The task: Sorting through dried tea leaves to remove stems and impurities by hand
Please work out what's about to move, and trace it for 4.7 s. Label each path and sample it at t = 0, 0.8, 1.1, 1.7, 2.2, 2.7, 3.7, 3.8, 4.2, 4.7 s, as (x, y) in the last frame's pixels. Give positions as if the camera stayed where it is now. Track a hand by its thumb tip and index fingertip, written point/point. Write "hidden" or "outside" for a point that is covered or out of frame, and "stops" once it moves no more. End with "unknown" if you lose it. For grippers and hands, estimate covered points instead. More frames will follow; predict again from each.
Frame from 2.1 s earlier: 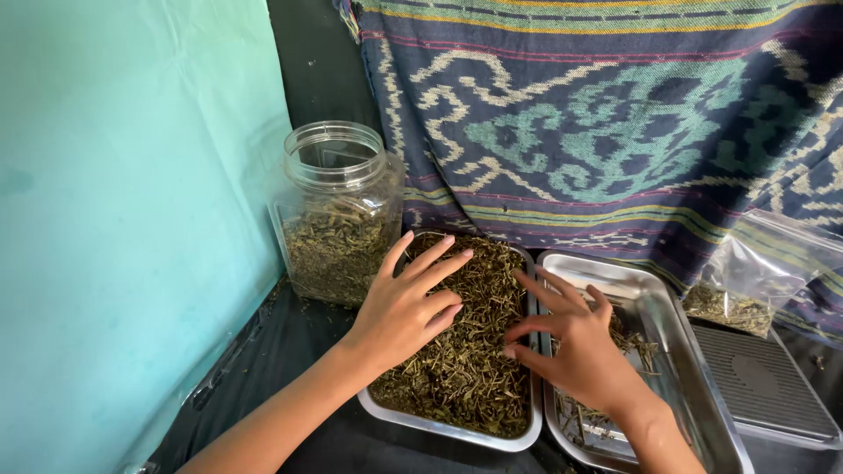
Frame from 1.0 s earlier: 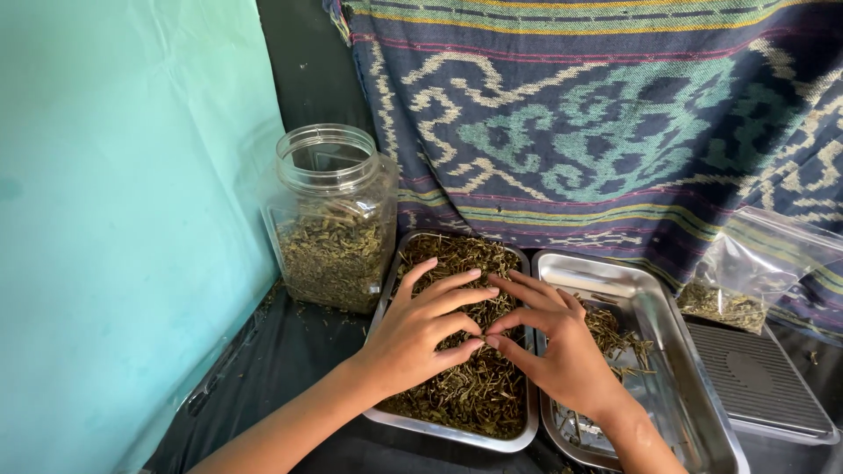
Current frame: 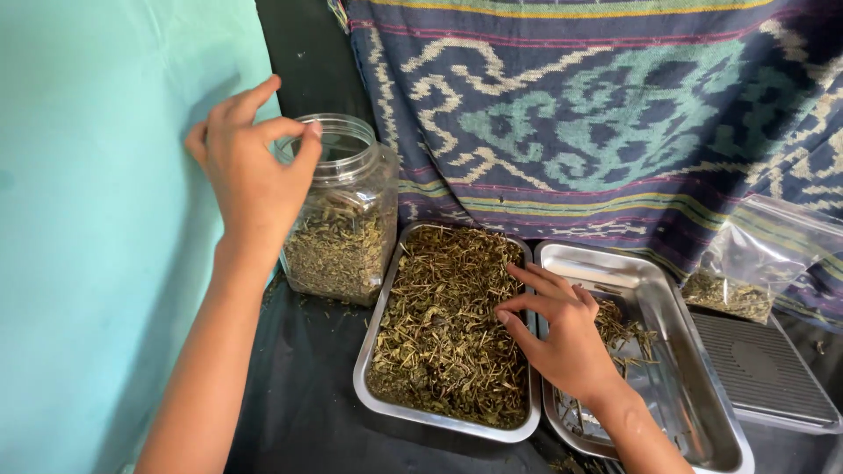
dried tea sprig with leaf: hidden (443, 319) (459, 321) (472, 323) (470, 314) (478, 321) hidden hidden hidden hidden
left hand: (313, 126)/(312, 140) (443, 327)/(433, 316) (456, 326)/(448, 319) (469, 329)/(467, 310) (463, 317)/(455, 310) (475, 335)/(470, 311) (424, 211)/(415, 223) (470, 294)/(468, 280) (462, 335)/(462, 315) (458, 293)/(457, 280)
right hand: (501, 317)/(495, 314) (500, 321)/(492, 317) (483, 337)/(475, 321) (481, 335)/(479, 327) (483, 332)/(483, 322) (485, 330)/(482, 321) (488, 324)/(490, 322) stops

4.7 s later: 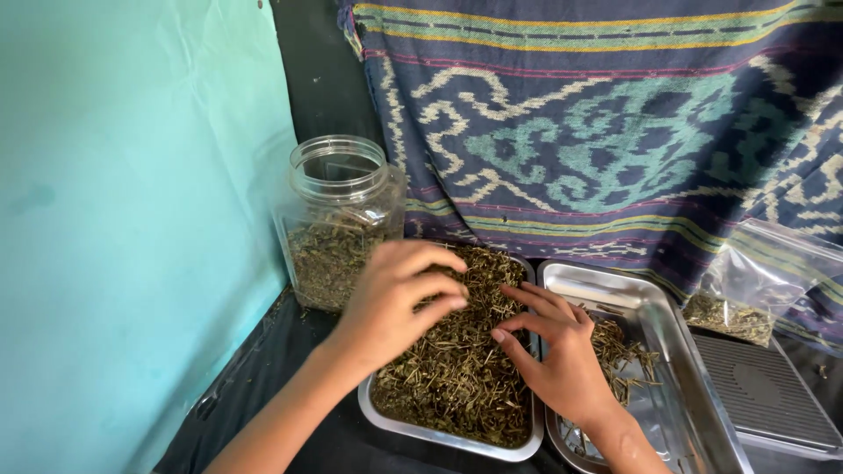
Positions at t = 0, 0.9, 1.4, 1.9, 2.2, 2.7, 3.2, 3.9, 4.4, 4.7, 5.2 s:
thin tea stem: hidden hidden hidden hidden (479, 341) (481, 339) (493, 326) hidden hidden hidden hidden
thin tea stem: hidden hidden hidden hidden hidden hidden hidden hidden (473, 357) (521, 314) hidden
left hand: (465, 307)/(463, 294) (463, 321)/(467, 305) (463, 336)/(460, 331) (462, 328)/(465, 325) (474, 345)/(471, 330) (473, 336)/(471, 329) (472, 332)/(468, 329) (456, 325)/(453, 323) stops
right hand: (495, 336)/(494, 334) (494, 339)/(491, 336) (492, 356)/(489, 349) (481, 363)/(483, 358) (488, 348)/(485, 342) (494, 349)/(484, 340) (501, 335)/(503, 324) (496, 351)/(484, 336) (482, 360)/(481, 357) (534, 321)/(526, 309) (552, 328)/(552, 339)

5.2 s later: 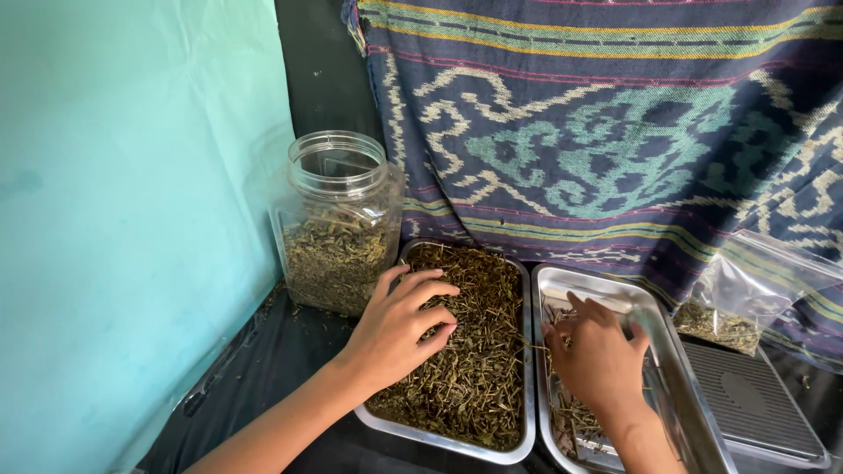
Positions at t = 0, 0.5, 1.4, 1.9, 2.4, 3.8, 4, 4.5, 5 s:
left hand: (453, 327)/(451, 326) (455, 330)/(451, 326) (453, 329)/(451, 326) (452, 328)/(449, 326) (441, 340)/(433, 337) (455, 339)/(459, 330) (457, 333)/(462, 320) (458, 322)/(451, 311) (469, 333)/(467, 325)
right hand: (546, 331)/(546, 342) (537, 332)/(539, 349) (483, 361)/(479, 351) (470, 377)/(471, 364) (482, 352)/(477, 339) (536, 312)/(533, 307) (555, 304)/(555, 304) (585, 307)/(592, 315) (473, 336)/(472, 327)

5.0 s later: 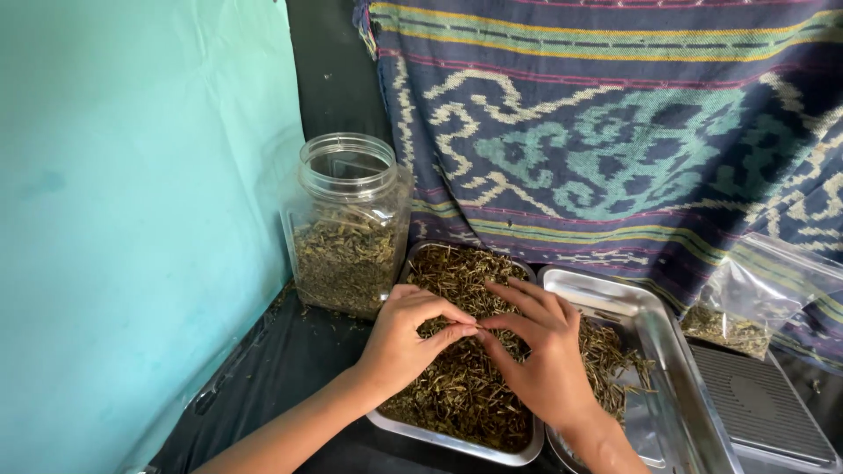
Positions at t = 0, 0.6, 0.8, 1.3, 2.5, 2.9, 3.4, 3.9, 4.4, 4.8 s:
small dried tea leaf: hidden hidden hidden hidden hidden hidden hidden hidden (486, 327) (384, 172)
left hand: (476, 333)/(475, 325) (494, 246)/(495, 242) (483, 285)/(484, 280) (467, 301)/(468, 293) (474, 313)/(473, 312) (472, 315)/(472, 313) (476, 323)/(477, 314) (470, 333)/(466, 326) (485, 327)/(479, 317) (368, 173)/(367, 179)
right hand: (480, 336)/(479, 327) (513, 306)/(510, 303) (525, 312)/(525, 307) (536, 324)/(539, 323) (505, 341)/(493, 323) (498, 341)/(489, 326) (516, 315)/(515, 309) (553, 315)/(551, 311) (490, 335)/(491, 324) (492, 345)/(491, 339)

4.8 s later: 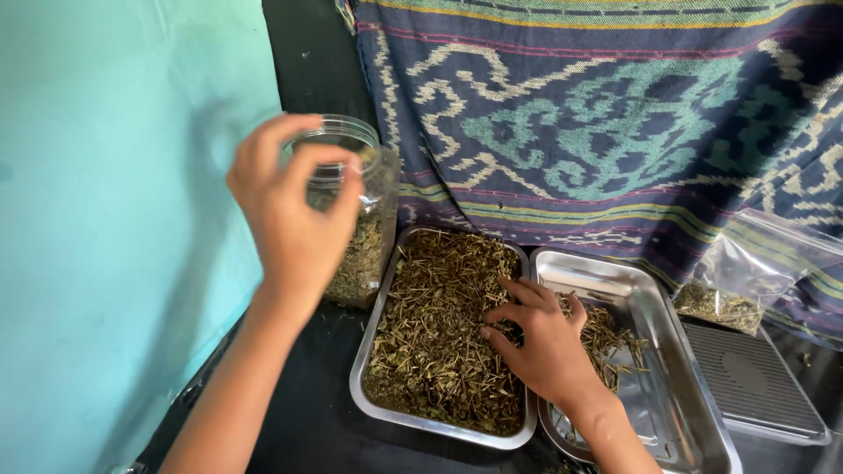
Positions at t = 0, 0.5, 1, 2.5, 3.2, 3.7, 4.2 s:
left hand: (348, 159)/(347, 165) (355, 183)/(360, 189) (429, 326)/(418, 316) (454, 294)/(456, 288) (443, 302)/(451, 299) (451, 314)/(455, 314) (458, 332)/(450, 330)
right hand: (485, 334)/(484, 328) (483, 333)/(482, 329) (487, 332)/(484, 328) (466, 354)/(473, 317) (508, 317)/(494, 310) (490, 330)/(475, 318) (485, 327)/(476, 316)

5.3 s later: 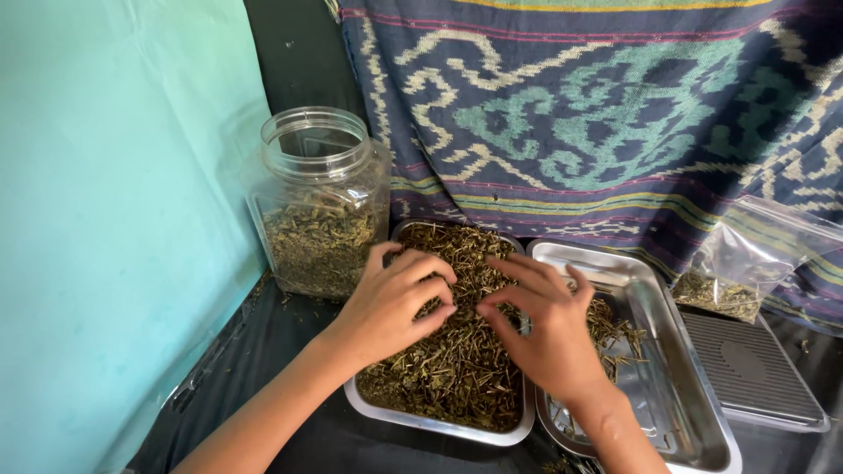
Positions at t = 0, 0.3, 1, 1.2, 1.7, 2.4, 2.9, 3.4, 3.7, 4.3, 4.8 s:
left hand: (454, 312)/(448, 303) (446, 300)/(440, 297) (447, 300)/(444, 296) (446, 300)/(445, 295) (446, 301)/(443, 299) (456, 316)/(447, 303) (476, 329)/(461, 306) (450, 298)/(447, 299) stops
right hand: (480, 313)/(483, 308) (550, 283)/(557, 282) (469, 329)/(466, 327) (491, 309)/(487, 303) (497, 306)/(494, 292) (487, 303)/(482, 296) (482, 304)/(472, 298) (536, 278)/(539, 277) (492, 315)/(491, 299) (481, 330)/(476, 329) (456, 380)/(441, 341)

